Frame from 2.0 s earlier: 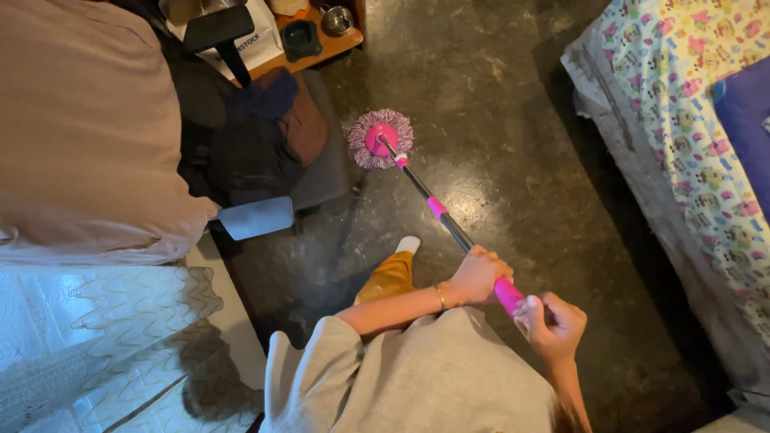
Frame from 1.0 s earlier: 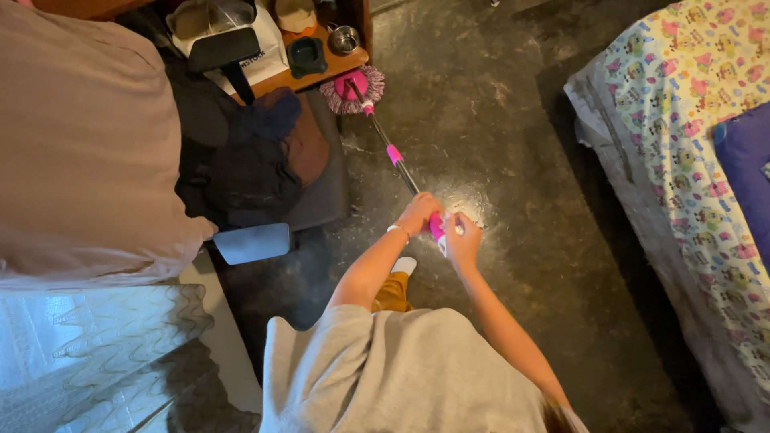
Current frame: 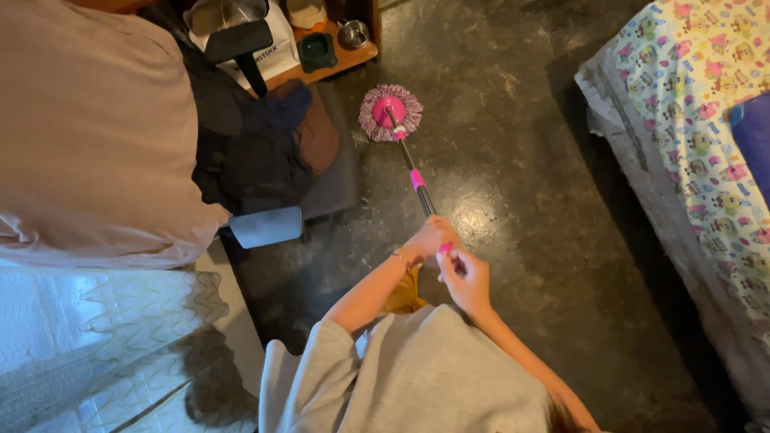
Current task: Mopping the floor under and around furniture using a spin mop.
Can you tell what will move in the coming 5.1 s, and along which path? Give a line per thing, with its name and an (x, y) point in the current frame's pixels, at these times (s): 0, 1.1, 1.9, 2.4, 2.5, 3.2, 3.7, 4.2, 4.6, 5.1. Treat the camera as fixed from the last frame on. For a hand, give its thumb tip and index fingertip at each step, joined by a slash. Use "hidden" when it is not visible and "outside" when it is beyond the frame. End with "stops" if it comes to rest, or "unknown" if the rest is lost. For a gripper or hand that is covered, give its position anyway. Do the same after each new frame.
pink spin mop: (416, 178) (454, 222) (424, 114) (425, 59) (427, 61) (430, 49) (439, 13) (456, 56) (474, 120) (508, 218)
left hand: (460, 258)/(451, 251) (515, 314)/(497, 308) (460, 192)/(455, 187) (455, 151)/(451, 142) (459, 156)/(455, 144) (467, 131)/(449, 140) (455, 95)/(446, 88) (467, 141)/(459, 138) (488, 203)/(479, 197) (513, 300)/(498, 292)
right hand: (441, 255)/(443, 267) (500, 315)/(504, 330) (429, 180)/(432, 191) (440, 104)/(443, 115) (442, 104)/(445, 115) (419, 131)/(422, 144) (420, 67)/(423, 68) (470, 105)/(460, 116) (503, 179)/(491, 190) (537, 299)/(523, 308)

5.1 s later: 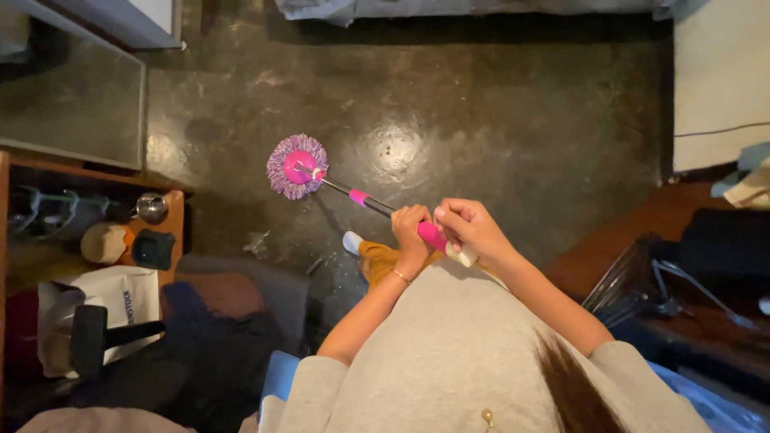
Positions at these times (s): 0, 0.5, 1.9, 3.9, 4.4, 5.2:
pink spin mop: (357, 196) (377, 205) (292, 118) hidden hidden (259, 138)
office chair piled with clothes: (180, 367) (180, 367) (180, 367) (206, 423) (221, 418) (298, 371)
left hand: (440, 217)/(426, 229) (441, 236)/(442, 229) (359, 78)/(348, 83) (291, 351)/(280, 371) (302, 322)/(290, 346) (359, 266)/(345, 297)
right hand: (436, 211)/(439, 227) (485, 268)/(466, 234) (381, 48)/(345, 52) unknown

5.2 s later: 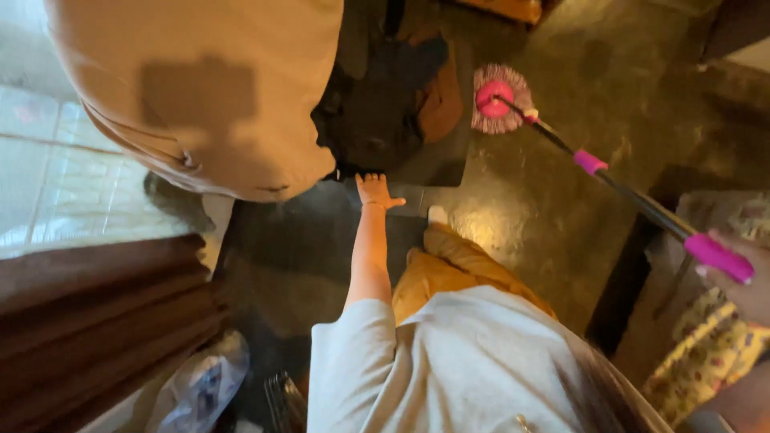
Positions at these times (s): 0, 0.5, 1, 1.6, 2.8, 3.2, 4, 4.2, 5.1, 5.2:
pink spin mop: (588, 161) (587, 193) (596, 223) (610, 250) (675, 143) (644, 85) outside outside (694, 35) (717, 29)
office chair piled with clothes: (325, 102) (332, 175) (351, 245) (367, 284) (409, 244) stops
left hand: (408, 201)/(381, 175) (405, 270)/(378, 241) (440, 314)/(411, 291) (446, 354)/(410, 328) (659, 219)/(659, 198) (651, 159)/(669, 139) outside outside (728, 90)/(721, 82) (761, 84)/(748, 75)
right hand: (698, 266)/(709, 228) (676, 308)/(685, 267) (687, 331)/(690, 287) (686, 362)/(683, 316) (739, 243)/(730, 210) (722, 178)/(714, 147) outside outside outside outside

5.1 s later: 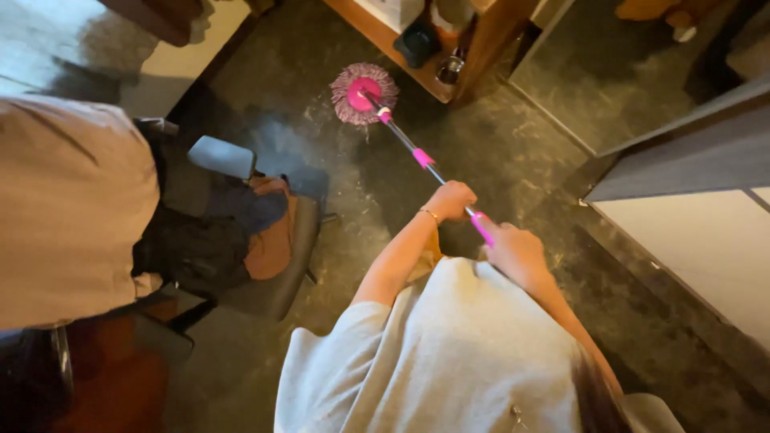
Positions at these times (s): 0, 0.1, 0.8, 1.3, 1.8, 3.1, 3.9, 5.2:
pink spin mop: (422, 158) (429, 159) (475, 160) (448, 138) (400, 112) (393, 146) (355, 132) (375, 212)
left hand: (470, 215)/(466, 206) (485, 221)/(477, 209) (546, 198)/(540, 194) (532, 192)/(532, 176) (471, 161)/(468, 151) (453, 411)/(460, 414) (387, 295)/(390, 303) (466, 277)/(461, 263)
right hand: (486, 247)/(479, 220) (506, 253)/(494, 222) (590, 231)/(572, 206) (527, 205)/(525, 185) (469, 173)/(464, 157) (474, 179)/(465, 162) (421, 181)/(417, 166) (447, 289)/(452, 273)

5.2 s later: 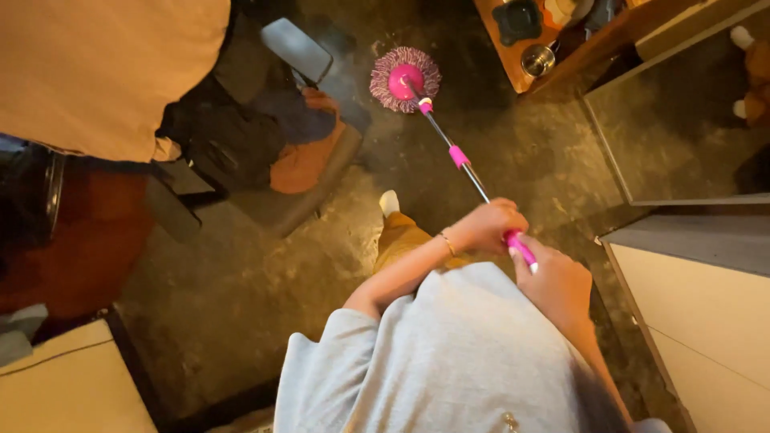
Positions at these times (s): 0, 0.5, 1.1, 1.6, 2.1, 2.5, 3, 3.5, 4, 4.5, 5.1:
pink spin mop: (458, 156) (444, 124) (405, 13) (446, 66) (466, 99) (431, 45) (405, 30) (463, 79) (525, 131) (508, 133) (497, 87)
left hand: (514, 254)/(516, 239) (501, 227)/(492, 222) (456, 109)/(449, 104) (517, 156)/(511, 147) (540, 189)/(534, 183) (497, 127)/(487, 98) (445, 101)/(449, 113) (510, 121)/(495, 133) (573, 193)/(566, 210) (524, 156)/(514, 170) (495, 149)/(505, 141)
right hand: (515, 254)/(520, 241) (485, 214)/(480, 213) (429, 76)/(429, 79) (518, 123)/(513, 126) (535, 172)/(528, 174) (493, 106)/(488, 112) (442, 108)/(454, 94) (541, 150)/(524, 139) (601, 238)/(596, 219) (543, 245)/(537, 238) (542, 201)/(532, 197)

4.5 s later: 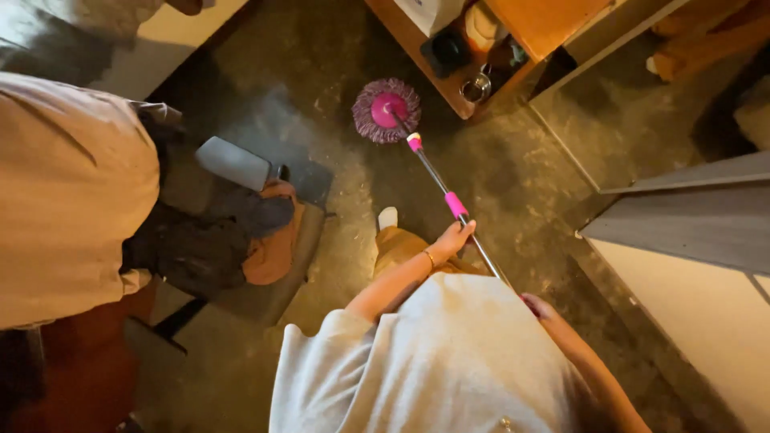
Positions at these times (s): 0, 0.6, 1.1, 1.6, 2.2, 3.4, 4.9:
pink spin mop: (455, 204) (429, 176) (403, 116) (444, 171) (437, 141) (457, 143) (448, 56)
left hand: (477, 220)/(471, 234) (447, 223)/(454, 212) (455, 175)/(446, 169) (515, 228)/(496, 224) (513, 216)/(494, 218) (546, 201)/(527, 211) (548, 91)/(521, 99)
right hand: (513, 315)/(507, 306) (493, 305)/(484, 300) (443, 193)/(445, 203) (517, 263)/(521, 274) (474, 254)/(477, 256) (517, 251)/(524, 255) (510, 111)/(530, 115)

